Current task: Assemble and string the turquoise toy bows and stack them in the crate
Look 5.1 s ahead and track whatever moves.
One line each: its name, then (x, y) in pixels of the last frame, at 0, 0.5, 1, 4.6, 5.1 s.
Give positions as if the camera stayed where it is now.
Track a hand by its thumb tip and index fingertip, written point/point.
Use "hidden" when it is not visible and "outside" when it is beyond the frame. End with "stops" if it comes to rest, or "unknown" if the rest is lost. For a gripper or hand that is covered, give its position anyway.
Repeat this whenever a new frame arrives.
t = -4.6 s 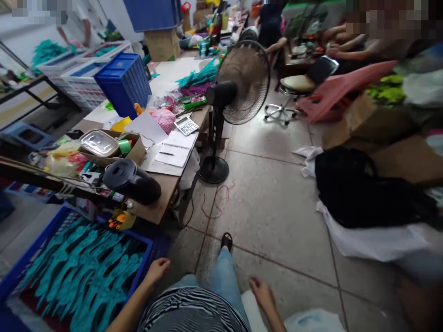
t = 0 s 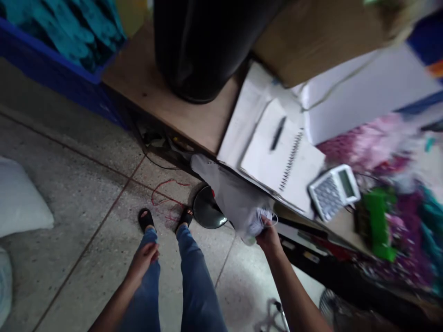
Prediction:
bundle of white strings: (257, 222) outside hidden outside outside
right hand: (260, 209)/(255, 208) outside unknown

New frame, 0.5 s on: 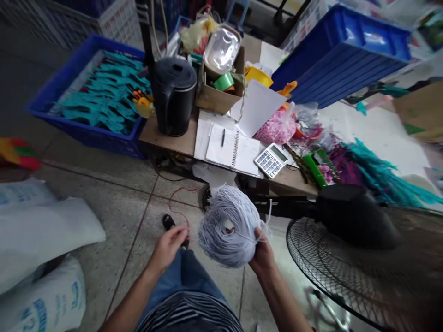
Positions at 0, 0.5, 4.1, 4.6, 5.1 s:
bundle of white strings: (229, 227) (116, 219) outside outside outside
left hand: (187, 231)/(189, 231) (113, 239)/(122, 215) outside outside outside

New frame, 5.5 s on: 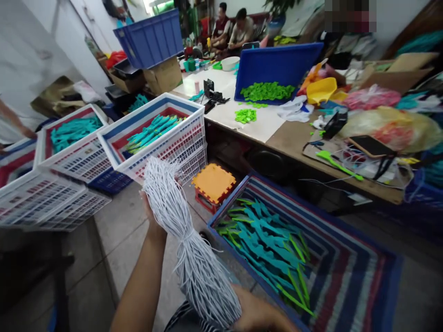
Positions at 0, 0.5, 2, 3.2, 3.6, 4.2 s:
bundle of white strings: (187, 242) (171, 147) (292, 110) (327, 126) (327, 121) (322, 124)
left hand: (141, 188)/(164, 175) (137, 102)/(152, 101) (320, 66)/(321, 74) unknown
right hand: outside/(208, 284) (190, 190)/(181, 185) (266, 127)/(265, 129) (311, 133)/(306, 136) unknown

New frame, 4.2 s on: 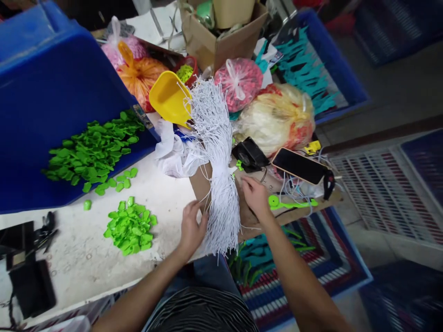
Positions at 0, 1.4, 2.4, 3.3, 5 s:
left hand: (206, 213)/(207, 205) (218, 173)/(221, 166) (214, 170)/(213, 171) (208, 172)/(209, 167) (187, 283)/(191, 281)
right hand: (243, 183)/(238, 179) (252, 147)/(249, 151) (224, 171)/(221, 172) (234, 168)/(234, 168) unknown

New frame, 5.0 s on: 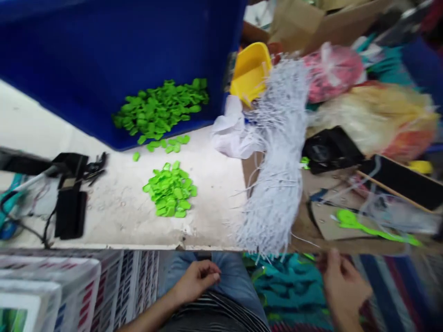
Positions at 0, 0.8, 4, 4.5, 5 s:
turquoise toy bow with green tips: hidden hidden outside outside (227, 315)
left hand: (221, 274)/(220, 275) (157, 301)/(159, 297) unknown

